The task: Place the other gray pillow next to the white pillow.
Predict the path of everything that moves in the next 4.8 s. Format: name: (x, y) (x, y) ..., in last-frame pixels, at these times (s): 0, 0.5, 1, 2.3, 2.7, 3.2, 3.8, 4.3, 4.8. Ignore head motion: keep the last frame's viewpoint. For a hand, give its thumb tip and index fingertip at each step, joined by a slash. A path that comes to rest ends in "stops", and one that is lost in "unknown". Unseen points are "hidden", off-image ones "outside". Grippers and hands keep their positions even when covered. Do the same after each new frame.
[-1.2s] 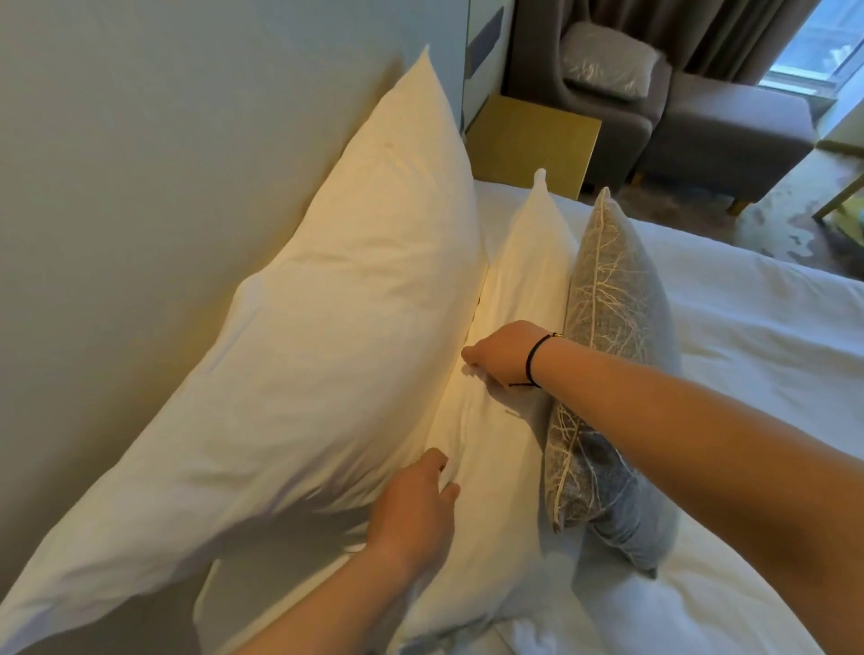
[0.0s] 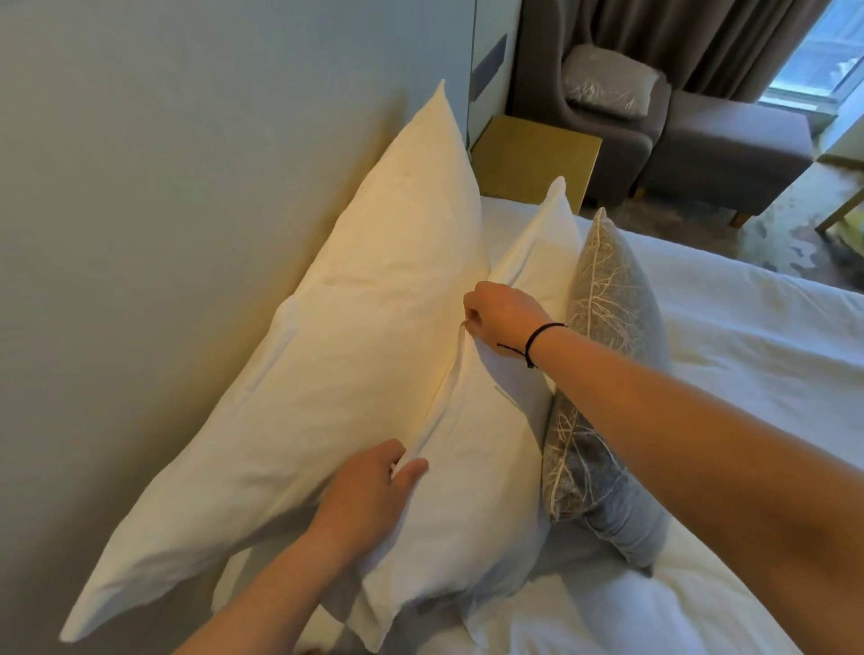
smaller white pillow: (479, 419) (459, 443) (505, 375) (539, 320) (539, 320) (539, 320) (539, 320) (464, 399) (465, 396)
gray pillow with branch pattern: (610, 344) (610, 344) (610, 389) (628, 377) (631, 393) (602, 399) (558, 367) (575, 381) (564, 389)
left hand: (422, 456)/(389, 483) (380, 497)/(350, 517) (499, 296)/(486, 285) (643, 397)/(600, 321) (601, 364)/(585, 365) (578, 384)/(575, 333) (540, 353)/(523, 304) (402, 432)/(395, 410) (422, 387)/(425, 382)
right hand: (468, 318)/(477, 323) (467, 343)/(462, 350) (567, 336)/(598, 298) (648, 366)/(658, 368) (672, 391)/(673, 390) (640, 412)/(649, 411) (588, 382)/(588, 388) (593, 335)/(609, 313) (530, 357)/(571, 318)

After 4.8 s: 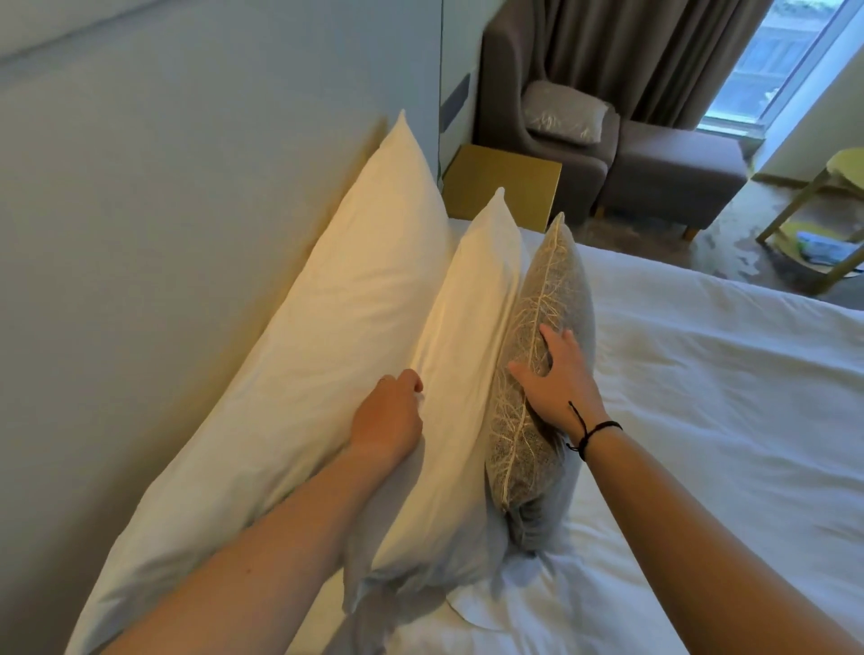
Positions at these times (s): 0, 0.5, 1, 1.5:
smaller white pillow: (452, 398) (452, 406) (432, 410) (432, 443)
gray pillow with branch pattern: (540, 385) (543, 387) (545, 385) (550, 415)
left hand: (412, 393)/(415, 389) (393, 438)/(395, 436) (312, 539)/(325, 528) (290, 565)/(292, 570)
right hand: (509, 360)/(542, 324) (499, 377)/(538, 330) (497, 391)/(540, 343) (506, 451)/(545, 406)

